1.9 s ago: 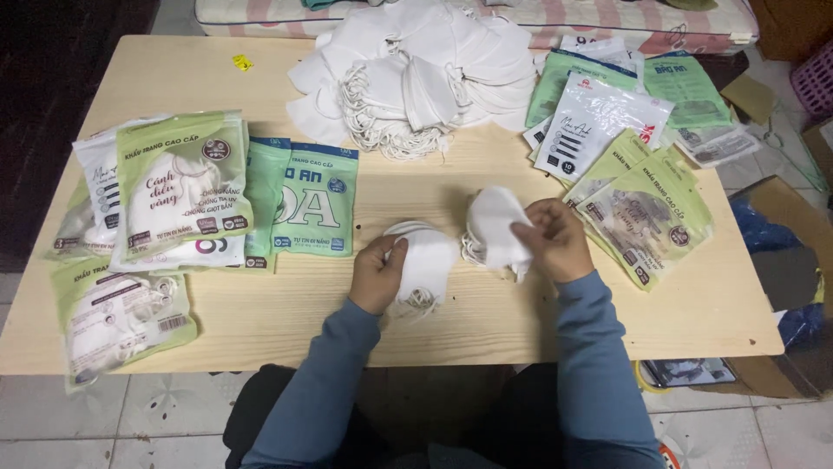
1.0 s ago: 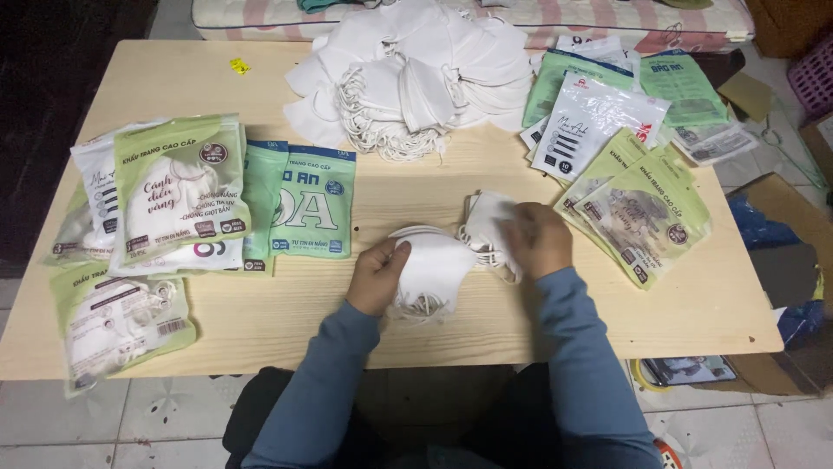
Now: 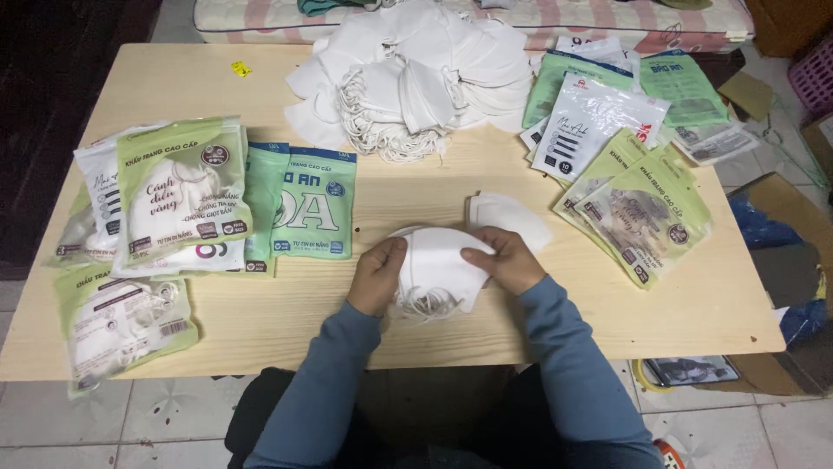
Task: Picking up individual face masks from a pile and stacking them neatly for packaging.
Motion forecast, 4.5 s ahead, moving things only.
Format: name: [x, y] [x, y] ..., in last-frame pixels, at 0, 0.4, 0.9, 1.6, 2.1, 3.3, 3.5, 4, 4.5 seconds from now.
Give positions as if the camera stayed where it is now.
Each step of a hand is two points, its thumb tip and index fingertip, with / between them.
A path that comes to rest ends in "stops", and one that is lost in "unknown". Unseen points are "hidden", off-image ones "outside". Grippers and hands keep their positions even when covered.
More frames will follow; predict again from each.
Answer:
white face mask: [508, 219] [508, 219] [508, 219] [507, 221] [437, 266] [430, 265] [429, 265] [419, 256] hidden
white face mask: hidden hidden hidden hidden [502, 219] [502, 219] [499, 221] [483, 225] [431, 267]
right hand: [461, 251]/[465, 245] [488, 232]/[490, 217] [514, 233]/[532, 209] [524, 216]/[538, 208] [440, 261]/[449, 247] [513, 234]/[531, 207] [527, 231]/[533, 217] [525, 209]/[526, 207] [489, 226]/[488, 218]

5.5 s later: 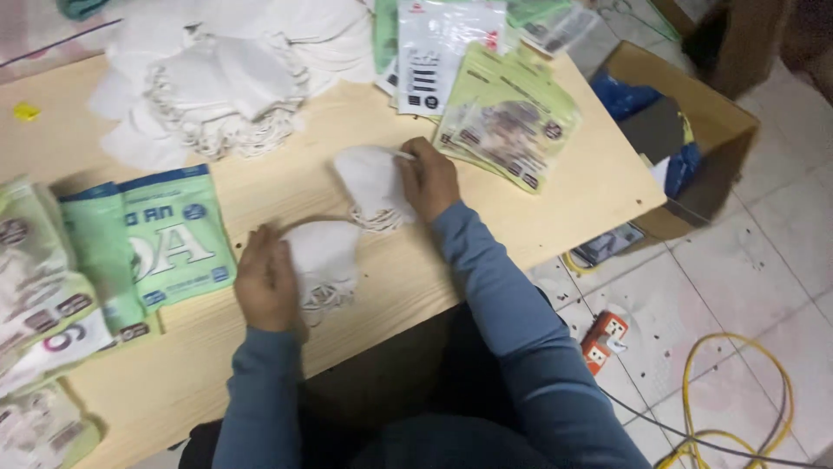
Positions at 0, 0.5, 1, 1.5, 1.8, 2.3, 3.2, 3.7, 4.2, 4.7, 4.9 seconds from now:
white face mask: [374, 180] [324, 251] [319, 257] [318, 259] [320, 258] hidden hidden hidden hidden hidden hidden
white face mask: hidden [392, 186] [392, 186] [392, 186] [387, 186] [352, 215] [330, 257] stops
right hand: [400, 161]/[401, 154] [344, 224]/[347, 216] [392, 184]/[403, 148] [397, 191]/[409, 160] [398, 189]/[404, 169] [369, 200]/[370, 183] [397, 186]/[414, 145] [400, 185]/[403, 157] [405, 162]/[408, 149] [399, 193]/[410, 170] [400, 192]/[404, 171]

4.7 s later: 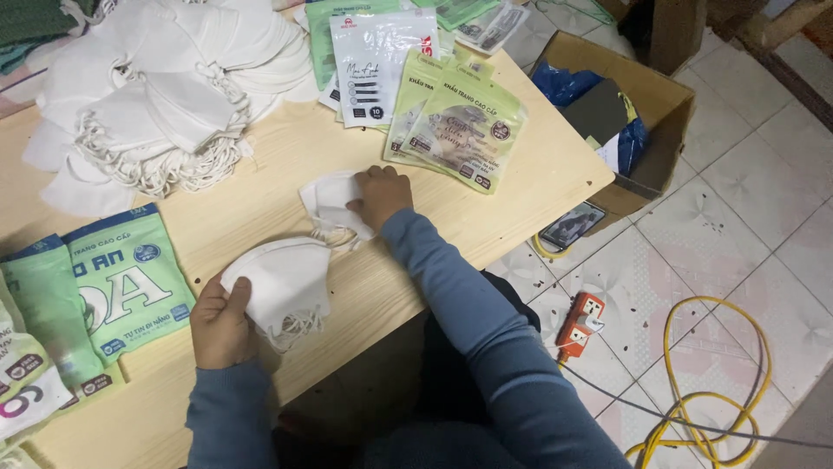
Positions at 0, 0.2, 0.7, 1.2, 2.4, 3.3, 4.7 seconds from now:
white face mask: [337, 203] [334, 204] [322, 196] [292, 284] [289, 282] hidden hidden
white face mask: hidden hidden hidden [350, 201] [331, 199] [297, 283] hidden
white face mask: hidden hidden hidden hidden hidden [327, 205] [291, 282]
left hand: [242, 278]/[236, 264] [240, 280]/[233, 264] [239, 275]/[234, 262] [246, 272]/[244, 257] [243, 281]/[223, 252] [245, 274]/[249, 267] [239, 272]/[249, 255]
right hand: [352, 204]/[359, 179] [352, 203]/[354, 182] [341, 169]/[340, 162] [290, 262]/[289, 249] [346, 173]/[342, 166] [330, 198]/[334, 184] [292, 252]/[292, 239]

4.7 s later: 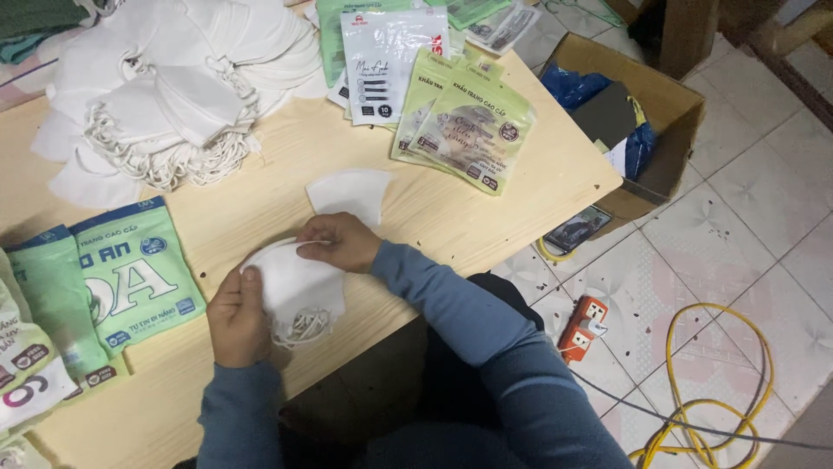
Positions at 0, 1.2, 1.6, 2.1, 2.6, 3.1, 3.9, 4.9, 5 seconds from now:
white face mask: [297, 279] [281, 271] [275, 276] hidden hidden hidden hidden hidden hidden
white face mask: [349, 194] [349, 194] [310, 199] [273, 268] [213, 276] [163, 300] [299, 282] [300, 276] hidden
white face mask: hidden hidden hidden [348, 193] [348, 193] [348, 193] [348, 193] [319, 218] [297, 260]
left hand: [246, 268]/[255, 251] [229, 269]/[240, 257] [227, 269]/[237, 256] [208, 272]/[230, 258] [166, 281]/[178, 258] [140, 313]/[156, 299] [254, 270]/[263, 259] [253, 266]/[259, 254] [244, 271]/[254, 257]
right hand: [298, 249]/[298, 236] [361, 193]/[359, 169] [348, 174]/[349, 165] [302, 238]/[301, 230] [316, 213]/[317, 203] [282, 300]/[275, 240] [356, 205]/[362, 158] [334, 192]/[332, 180] [320, 211]/[315, 200]

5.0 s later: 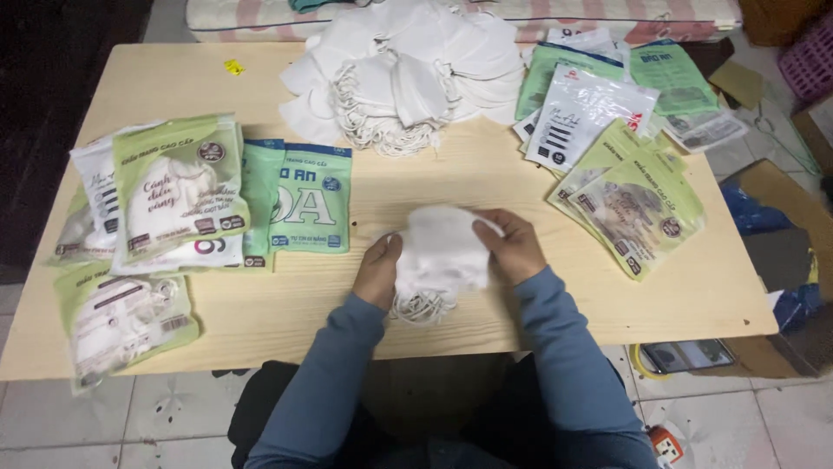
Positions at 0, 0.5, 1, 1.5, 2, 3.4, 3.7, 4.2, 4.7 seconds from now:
stack of white face masks: [424, 276] [427, 265] [418, 270] [420, 264] [416, 265] [415, 250] [415, 255] [425, 258] [425, 261]
white face mask: [444, 248] [427, 255] [461, 232] [418, 243] [373, 221] hidden hidden hidden hidden
white face mask: hidden hidden hidden hidden hidden [458, 242] [455, 245] [435, 252] [433, 256]
left hand: [395, 235]/[403, 227] [398, 226]/[412, 224] [394, 234]/[405, 219] [378, 225]/[375, 207] [333, 209]/[343, 206] [385, 225]/[398, 219] [388, 226]/[398, 222] [395, 226]/[412, 227] [400, 228]/[414, 226]
right hand: [480, 216]/[479, 206] [453, 235]/[451, 225] [491, 210]/[484, 207] [445, 228]/[454, 213] [412, 269]/[428, 218] [474, 222]/[479, 210] [469, 221]/[476, 218] [451, 231]/[456, 226] [449, 232]/[453, 224]

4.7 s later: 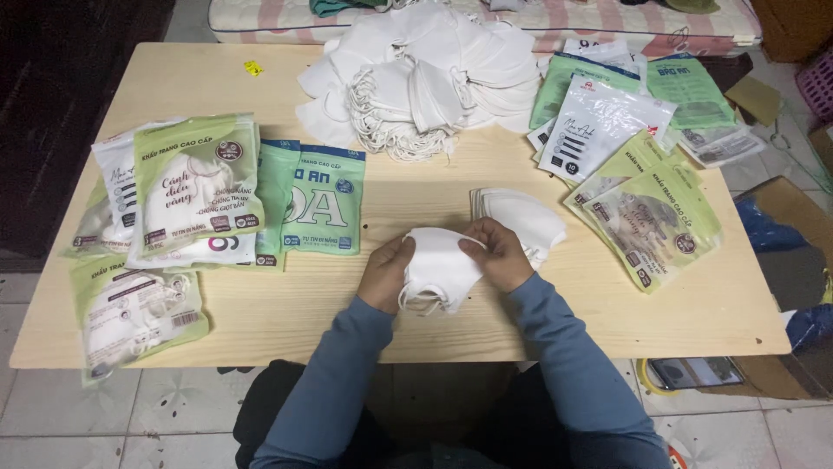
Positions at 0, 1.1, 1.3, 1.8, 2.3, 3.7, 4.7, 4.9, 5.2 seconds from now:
white face mask: [525, 219] [525, 219] [525, 219] [511, 219] [441, 264] [466, 256] hidden hidden hidden
white face mask: hidden hidden hidden hidden [524, 220] [508, 211] [438, 260] stops
right hand: [460, 241]/[464, 233] [513, 224]/[542, 195] [513, 224]/[542, 195] [517, 213]/[533, 206] [438, 256]/[449, 243] [517, 209]/[530, 202] [516, 226]/[542, 194] [512, 229]/[542, 197] [528, 211]/[538, 204]

